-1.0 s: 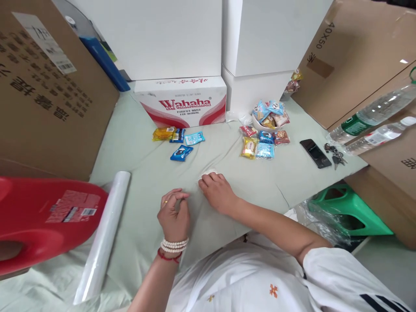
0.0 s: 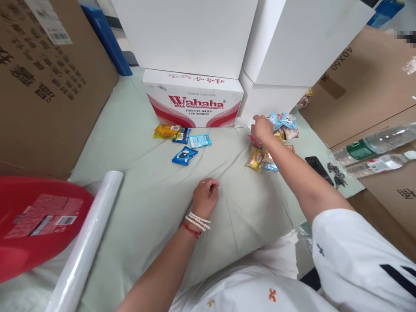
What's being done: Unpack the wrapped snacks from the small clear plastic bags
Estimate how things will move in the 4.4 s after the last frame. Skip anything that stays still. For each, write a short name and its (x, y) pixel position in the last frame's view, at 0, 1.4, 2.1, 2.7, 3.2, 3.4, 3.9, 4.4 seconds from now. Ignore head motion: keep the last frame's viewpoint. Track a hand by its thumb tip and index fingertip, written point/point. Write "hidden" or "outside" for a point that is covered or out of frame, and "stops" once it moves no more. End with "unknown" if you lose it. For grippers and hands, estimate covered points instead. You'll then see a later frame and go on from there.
clear plastic wrap sheet: (248, 124) (210, 192) (212, 203) (224, 191) (224, 185) (219, 173) (222, 187) (230, 190)
left hand: (213, 187)/(218, 186) (213, 181)/(208, 179) (199, 171)/(197, 173) (209, 178)/(209, 187) (211, 177)/(207, 180) (208, 174)/(205, 179) (208, 175)/(205, 179) (211, 194)/(219, 179)
right hand: (255, 126)/(255, 121) (246, 193)/(239, 195) (255, 203)/(249, 207) (234, 185)/(232, 183) (243, 181)/(243, 179) (247, 180)/(246, 181) (233, 192)/(235, 192) (245, 185)/(246, 185)

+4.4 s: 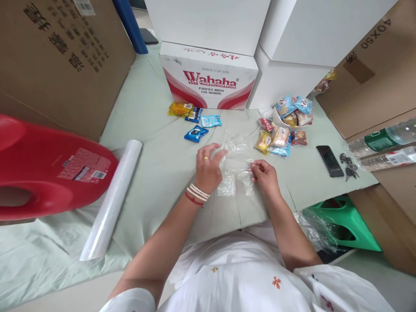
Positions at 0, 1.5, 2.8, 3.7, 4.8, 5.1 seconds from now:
clear plastic wrap sheet: (237, 166) (221, 172) (215, 153) (219, 166) (222, 175) (222, 175)
left hand: (219, 168)/(226, 155) (189, 179)/(184, 182) (204, 172)/(201, 158) unknown
right hand: (251, 164)/(252, 165) (257, 173)/(254, 170) (233, 165)/(232, 146) (257, 181)/(249, 174) (232, 170)/(228, 174) (205, 127)/(199, 127)

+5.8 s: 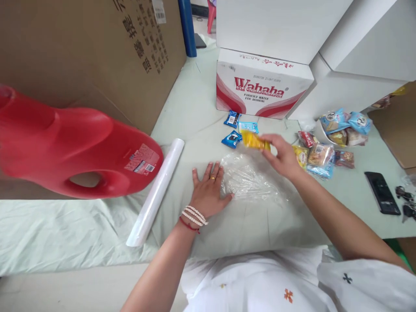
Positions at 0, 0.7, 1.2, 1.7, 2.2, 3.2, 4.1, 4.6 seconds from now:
long yellow snack packet: (255, 141) (285, 190) (256, 185) (262, 190) (265, 191) (265, 191) (260, 194) (259, 193)
left hand: (232, 192)/(225, 168) (228, 197)/(223, 167) (220, 199)/(235, 175) (225, 199)/(220, 215) (217, 224)/(232, 205) (224, 185)/(222, 188) (251, 202)/(258, 191) (247, 199)/(251, 187)
right hand: (260, 149)/(258, 138) (291, 200)/(286, 190) (266, 190)/(257, 185) (270, 192)/(263, 190) (286, 224)/(280, 203) (274, 176)/(272, 175) (260, 187)/(252, 188) (255, 164)/(253, 162)

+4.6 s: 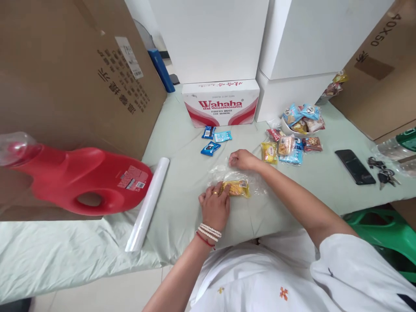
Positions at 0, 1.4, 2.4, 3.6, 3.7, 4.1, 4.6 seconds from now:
clear plastic wrap sheet: (237, 178) (238, 184) (221, 186) (297, 143) (298, 144) (302, 143) (302, 143)
long yellow snack packet: (235, 188) (235, 187) (221, 186) (297, 143) (298, 144) (302, 143) (302, 143)
left hand: (226, 195)/(230, 185) (233, 189)/(237, 186) (215, 195)/(215, 185) (213, 220)/(213, 213) (213, 220)/(214, 213) (212, 222)/(213, 216) (210, 221)/(213, 218)
right hand: (231, 164)/(230, 163) (237, 197)/(230, 196) (224, 183)/(224, 183) (302, 139)/(302, 135) (306, 139)/(307, 133) (309, 118)/(305, 116) (267, 125)/(270, 123)

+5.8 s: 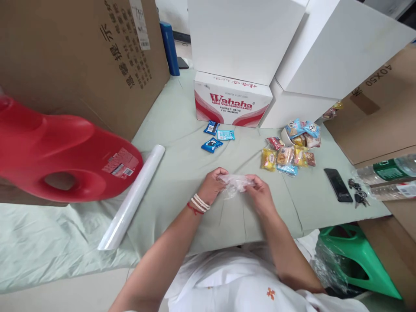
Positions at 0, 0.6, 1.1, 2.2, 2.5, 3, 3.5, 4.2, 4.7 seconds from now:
clear plastic wrap sheet: (234, 185) (238, 174) (236, 182) (240, 194) (240, 198) (244, 180) (238, 185) (237, 184) (235, 187)
left hand: (234, 180)/(227, 177) (229, 179)/(230, 178) (210, 161)/(206, 164) (223, 187)/(236, 185) (232, 187)/(239, 188) (228, 173)/(226, 175) (213, 169)/(209, 169) (218, 198)/(221, 183) (219, 185)/(223, 174)
right hand: (241, 184)/(243, 179) (241, 173)/(243, 170) (258, 186)/(258, 188) (254, 185)/(253, 188) (249, 183)/(250, 188) (264, 179)/(264, 181) (272, 184)/(274, 188) (251, 202)/(246, 188) (220, 144)/(209, 139)

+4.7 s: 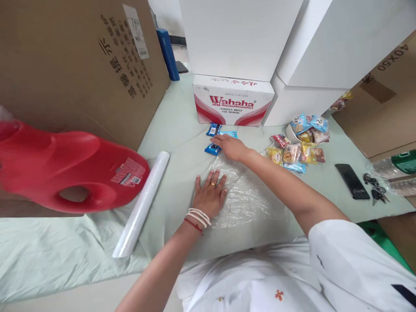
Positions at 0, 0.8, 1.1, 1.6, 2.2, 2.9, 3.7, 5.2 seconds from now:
clear plastic wrap sheet: (239, 194) (239, 194) (239, 194) (242, 179) (237, 172) (242, 180) (236, 187) (244, 187)
dark blue cookie packet: (213, 149) (241, 185) (243, 185) (243, 185) (243, 185) (241, 183) (234, 187) (235, 186)
left hand: (225, 188)/(228, 176) (225, 187)/(225, 173) (219, 200)/(217, 179) (214, 201)/(214, 202) (227, 186)/(234, 177) (232, 191)/(242, 183) (217, 185)/(220, 184) (239, 185)/(226, 175)
right hand: (223, 147)/(211, 142) (241, 195)/(239, 176) (264, 216)/(260, 198) (268, 196)/(262, 197) (251, 172)/(249, 171) (239, 172)/(232, 172) (242, 198)/(230, 197) (258, 187)/(259, 181)

